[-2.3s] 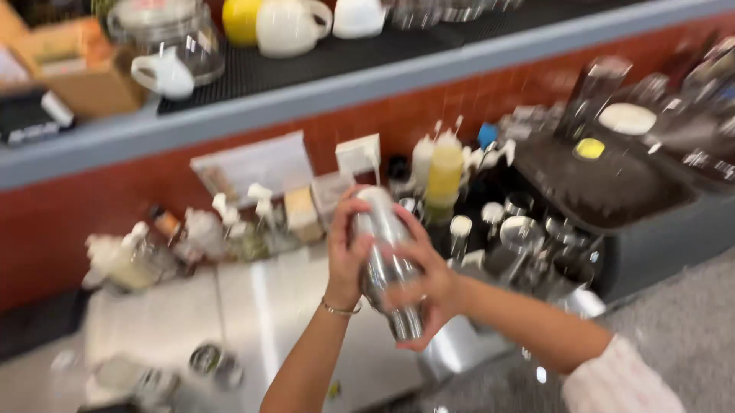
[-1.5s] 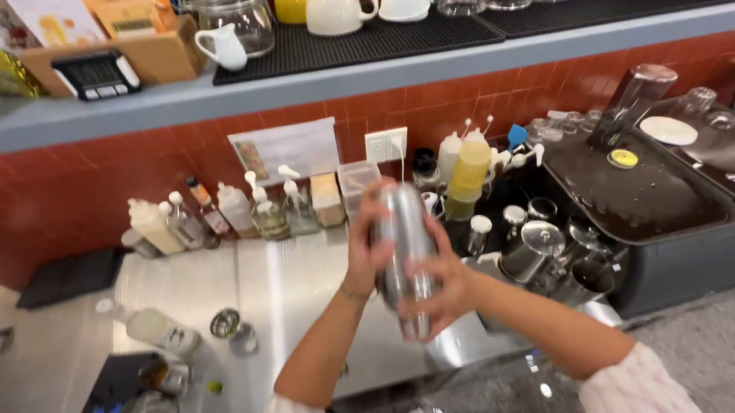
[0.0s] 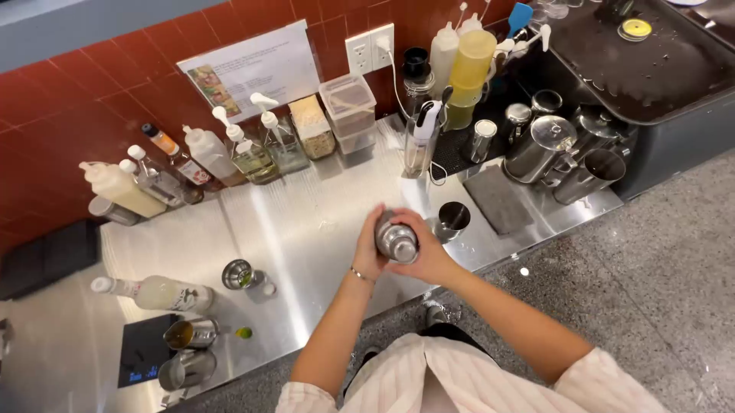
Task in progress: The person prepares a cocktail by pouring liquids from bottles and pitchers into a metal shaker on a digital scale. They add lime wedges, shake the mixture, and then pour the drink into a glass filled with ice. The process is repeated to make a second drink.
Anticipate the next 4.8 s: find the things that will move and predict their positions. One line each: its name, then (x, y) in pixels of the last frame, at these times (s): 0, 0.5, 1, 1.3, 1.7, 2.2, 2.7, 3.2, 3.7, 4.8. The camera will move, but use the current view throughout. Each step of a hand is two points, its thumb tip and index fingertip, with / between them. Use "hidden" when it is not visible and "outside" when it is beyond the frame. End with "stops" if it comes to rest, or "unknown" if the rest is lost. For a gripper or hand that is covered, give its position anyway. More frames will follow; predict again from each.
steel cocktail shaker with strainer top: (395, 236) (403, 250) (411, 213) (411, 213) (411, 213) (411, 213) (411, 213) (411, 213) (411, 213) hidden
small steel shaker cap: (403, 249) (404, 244) (401, 210) (401, 210) (401, 210) (401, 210) (401, 210) (401, 210) hidden hidden
clear drinking glass: hidden hidden hidden outside outside outside outside (593, 180) (612, 218) (654, 193)
gray ice machine door: hidden (720, 148) (720, 148) (720, 148) (720, 148) (720, 148) (720, 148) (720, 148) (703, 114) hidden
left hand: (378, 208)/(394, 211) (394, 240)/(381, 224) outside outside outside outside outside (612, 204)/(575, 175) (644, 235)/(592, 213) (688, 204)/(629, 195)
right hand: (389, 269)/(392, 222) (395, 269)/(411, 225) (603, 19)/outside outside outside outside outside (629, 179)/(596, 175) (725, 124)/(673, 152) (592, 141)/(585, 145)

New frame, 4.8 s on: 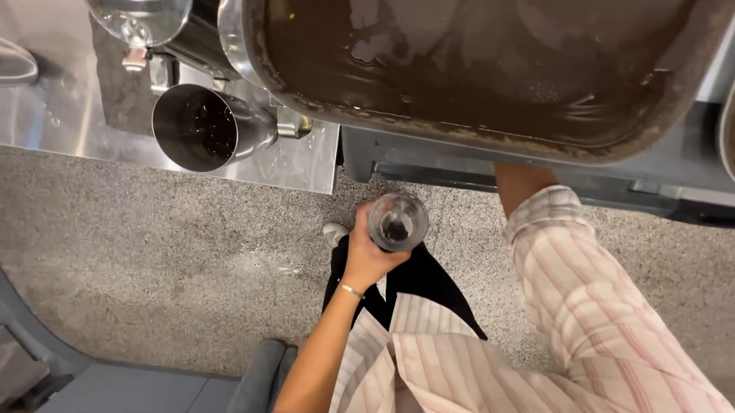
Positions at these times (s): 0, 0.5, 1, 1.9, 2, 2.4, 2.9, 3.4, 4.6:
clear drinking glass: (397, 221) (403, 207) (390, 214) (406, 181) (416, 162) (406, 161) (418, 133) (389, 149) outside
metal ice scoop: hidden (533, 153) (512, 140) (478, 118) (469, 121) (451, 161) (491, 158) (500, 134) hidden
left hand: (409, 249)/(383, 204) (416, 231)/(391, 191) (405, 240)/(374, 199) (414, 207)/(389, 167) (419, 192)/(397, 154) (414, 186)/(405, 138) (424, 158)/(406, 114) (410, 170)/(379, 124) outside
right hand: (456, 94)/(449, 91) (466, 127)/(455, 126) (443, 92)/(429, 95) (508, 105)/(512, 94) (501, 116)/(496, 119) (495, 163)/(505, 174) (518, 175)/(509, 175) (515, 140)/(501, 139) (23, 164)/(14, 121)

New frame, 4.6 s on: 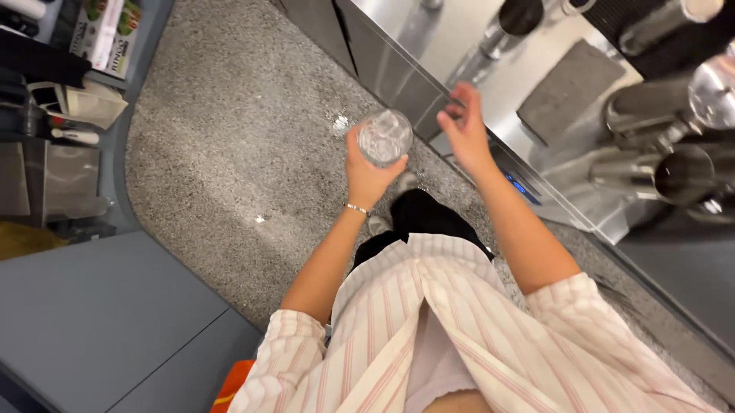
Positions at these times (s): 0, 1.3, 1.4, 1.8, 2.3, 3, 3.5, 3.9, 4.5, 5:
clear drinking glass: (384, 138) outside stops
left hand: (406, 158)/(368, 125) outside outside outside outside outside outside outside outside outside
right hand: (437, 118)/(455, 87) (431, 5)/outside (415, 2)/outside outside (415, 28)/outside (426, 48)/outside (428, 50)/outside (436, 49)/outside stops

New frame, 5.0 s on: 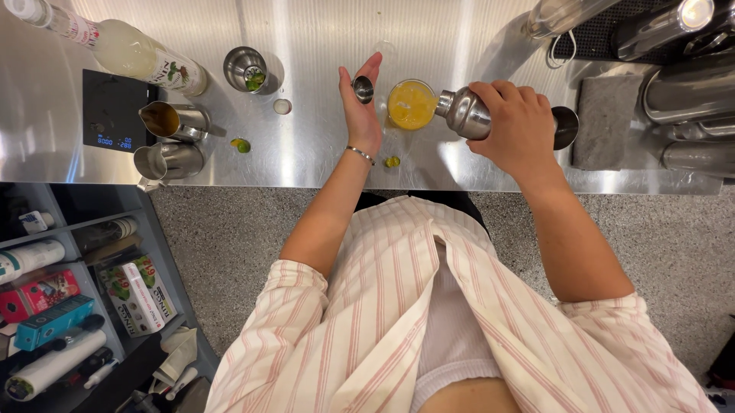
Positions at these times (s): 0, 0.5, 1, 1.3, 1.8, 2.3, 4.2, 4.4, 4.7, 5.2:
steel cocktail shaker with strainer top: (470, 114) (458, 116) (449, 119) (454, 112) (464, 54) (344, 44) stops
small steel shaker cap: (362, 88) (378, 94) (432, 94) (452, 99) (481, 45) outside stops
clear drinking glass: hidden hidden hidden hidden hidden hidden hidden outside (640, 22) (419, 135)
left hand: (341, 70)/(377, 55) (367, 72)/(389, 62) (454, 85)/(450, 60) (453, 91)/(433, 25) (364, 112)/(342, 82) (453, 95)/(464, 68) unknown
right hand: (476, 143)/(474, 90) (453, 145)/(465, 93) (422, 145)/(457, 93) (429, 133)/(468, 86) (429, 80)/(490, 29) (465, 138)/(459, 110) unknown

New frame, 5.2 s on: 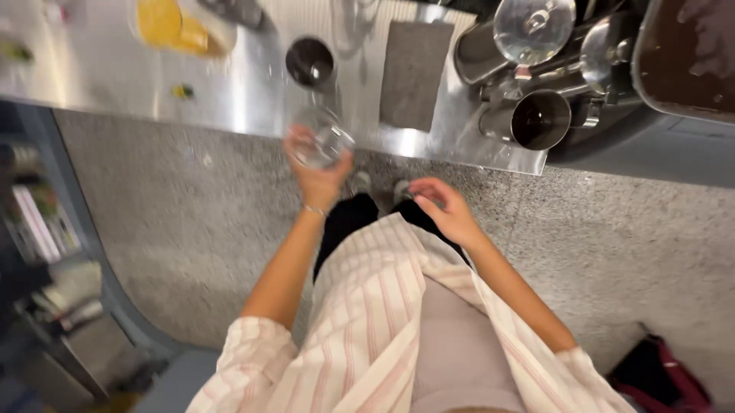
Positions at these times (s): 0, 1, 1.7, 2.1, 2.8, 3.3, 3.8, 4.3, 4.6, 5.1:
clear drinking glass: (320, 137) (317, 106) stops
open steel shaker tin: (310, 64) (351, 70) outside outside outside stops
steel pitcher of orange juice: (7, 39) (7, 39) (7, 39) outside outside outside outside outside outside outside
steel pitcher of pale liquid: (21, 40) (21, 40) (21, 40) (21, 40) (21, 40) (31, 67) outside outside outside outside
left hand: (348, 152)/(298, 125) (158, 154)/(145, 142) outside outside outside outside outside outside outside outside
right hand: (420, 200)/(415, 185) (318, 101)/(342, 55) outside outside outside outside outside outside outside outside

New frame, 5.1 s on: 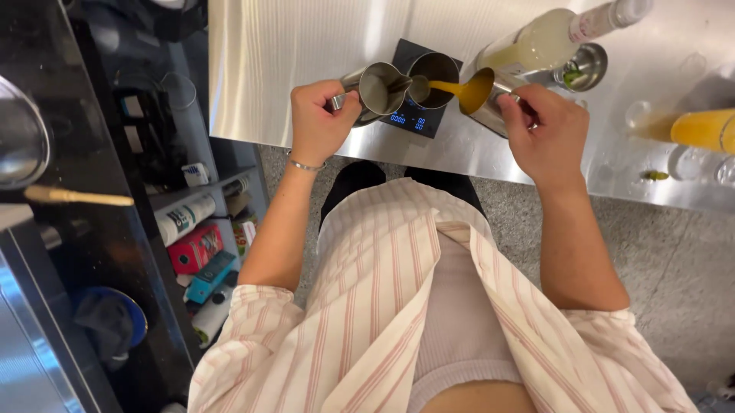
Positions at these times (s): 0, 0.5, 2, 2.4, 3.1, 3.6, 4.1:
steel pitcher of orange juice: (488, 100) (448, 101) (449, 94) (463, 102) (472, 110) stops
steel pitcher of pale liquid: (377, 92) (363, 94) (362, 95) (360, 93) (364, 90) (382, 76) (381, 71)
left hand: (355, 93)/(337, 112) (339, 90)/(318, 106) (340, 86)/(314, 105) (340, 83)/(315, 102) (344, 78)/(321, 97) (370, 62)/(342, 71) (376, 59)/(353, 66)
right hand: (502, 99)/(513, 105) (486, 109)/(499, 115) (510, 106)/(502, 126) (483, 129)/(471, 138) (419, 153)/(414, 142) (426, 109)/(447, 59) (404, 133)/(440, 63)

